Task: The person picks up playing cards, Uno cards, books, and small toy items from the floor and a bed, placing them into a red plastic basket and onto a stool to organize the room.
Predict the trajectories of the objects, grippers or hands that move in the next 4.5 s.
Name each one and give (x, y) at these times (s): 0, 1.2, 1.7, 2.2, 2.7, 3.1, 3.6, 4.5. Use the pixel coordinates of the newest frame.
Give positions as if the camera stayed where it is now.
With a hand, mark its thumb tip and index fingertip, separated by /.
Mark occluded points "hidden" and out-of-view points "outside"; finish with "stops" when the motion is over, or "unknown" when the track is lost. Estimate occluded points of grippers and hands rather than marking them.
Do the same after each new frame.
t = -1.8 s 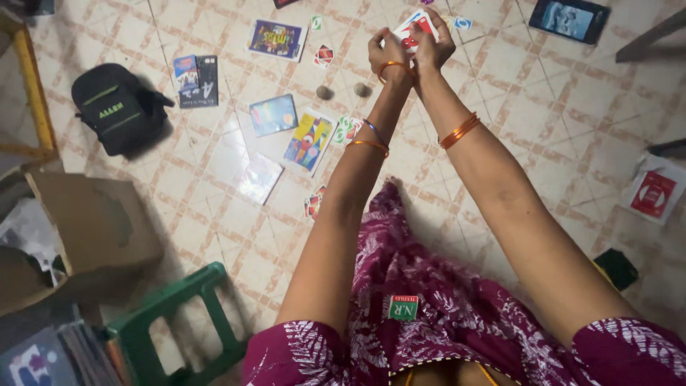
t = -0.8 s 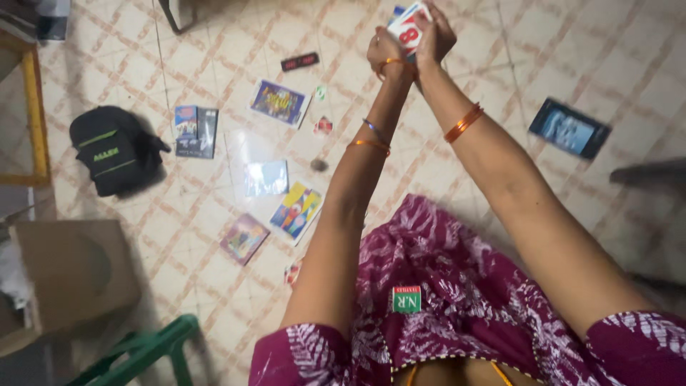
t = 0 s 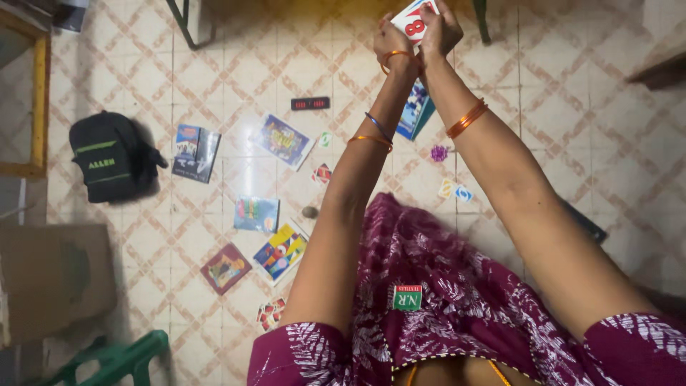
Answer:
Uno card stack with red 8: (414, 23) outside outside outside outside outside outside hidden
left hand: (382, 22)/(391, 13) outside outside outside outside outside outside outside
right hand: (425, 9)/outside outside outside outside outside outside outside outside

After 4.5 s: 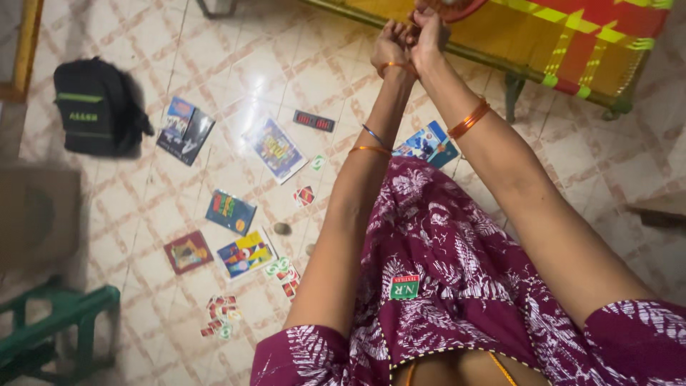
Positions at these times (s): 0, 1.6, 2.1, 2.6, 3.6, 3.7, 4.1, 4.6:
left hand: (387, 19)/(393, 12) (171, 277)/(176, 268) (154, 352)/(152, 341) outside outside/(79, 381) outside/(80, 380) outside/(88, 382) outside
right hand: (418, 8)/(417, 1) (170, 253)/(175, 259) unknown

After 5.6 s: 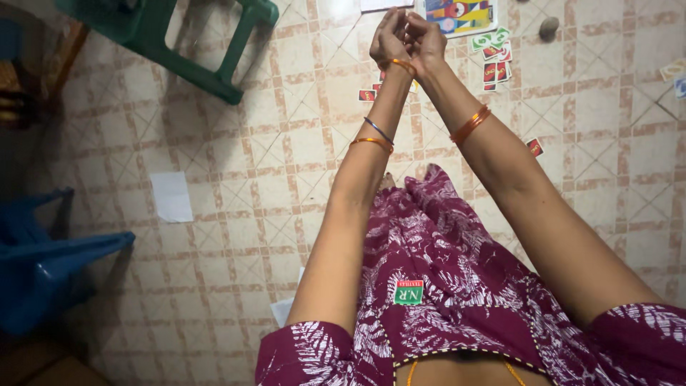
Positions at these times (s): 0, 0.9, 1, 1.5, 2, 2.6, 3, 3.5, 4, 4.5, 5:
Uno card stack with yellow 7: (411, 82) (411, 82) (411, 82) (411, 82) (407, 88) (408, 82) (408, 74) (414, 42) (443, 12) outside outside
left hand: (393, 13)/(393, 5) (405, 31)/(403, 25) (408, 39)/(405, 32) (407, 77)/(398, 74) (405, 90)/(391, 78) (402, 82)/(399, 77) (402, 74)/(399, 68) (412, 48)/(400, 36) (436, 16)/(428, 1) outside outside
right hand: (414, 18)/(411, 14) (413, 31)/(412, 25) (413, 40)/(412, 33) (415, 81)/(417, 76) (413, 99)/(426, 95) (411, 93)/(425, 84) (414, 81)/(416, 75) (419, 49)/(424, 41) (448, 18)/(457, 9) outside outside

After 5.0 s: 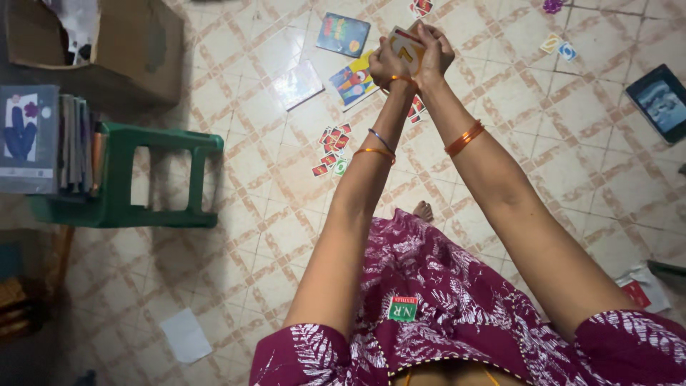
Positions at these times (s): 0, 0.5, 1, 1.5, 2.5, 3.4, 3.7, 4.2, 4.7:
Uno card stack with yellow 7: (407, 48) (480, 4) outside outside outside outside outside outside outside
left hand: (383, 36)/(389, 46) outside/(444, 0) outside outside outside outside outside outside outside
right hand: (422, 26)/(423, 28) outside outside outside outside outside outside outside outside

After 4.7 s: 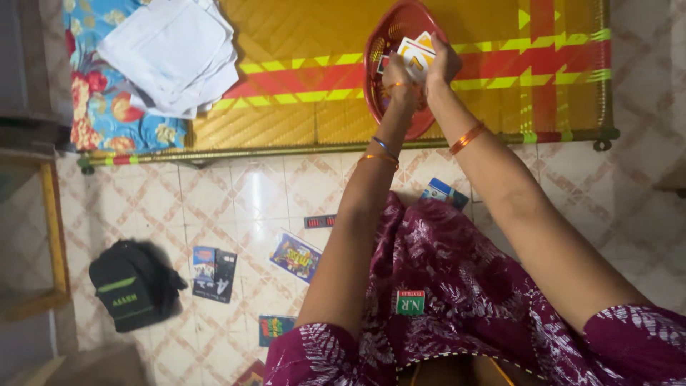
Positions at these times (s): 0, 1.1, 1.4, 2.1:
Uno card stack with yellow 7: (417, 56) (406, 75) stops
left hand: (397, 52)/(408, 50) (390, 57)/(393, 57) (396, 53)/(392, 52) (386, 55)/(396, 45)
right hand: (436, 33)/(433, 32) (422, 61)/(425, 62) (427, 65)/(424, 66) (426, 47)/(418, 41)

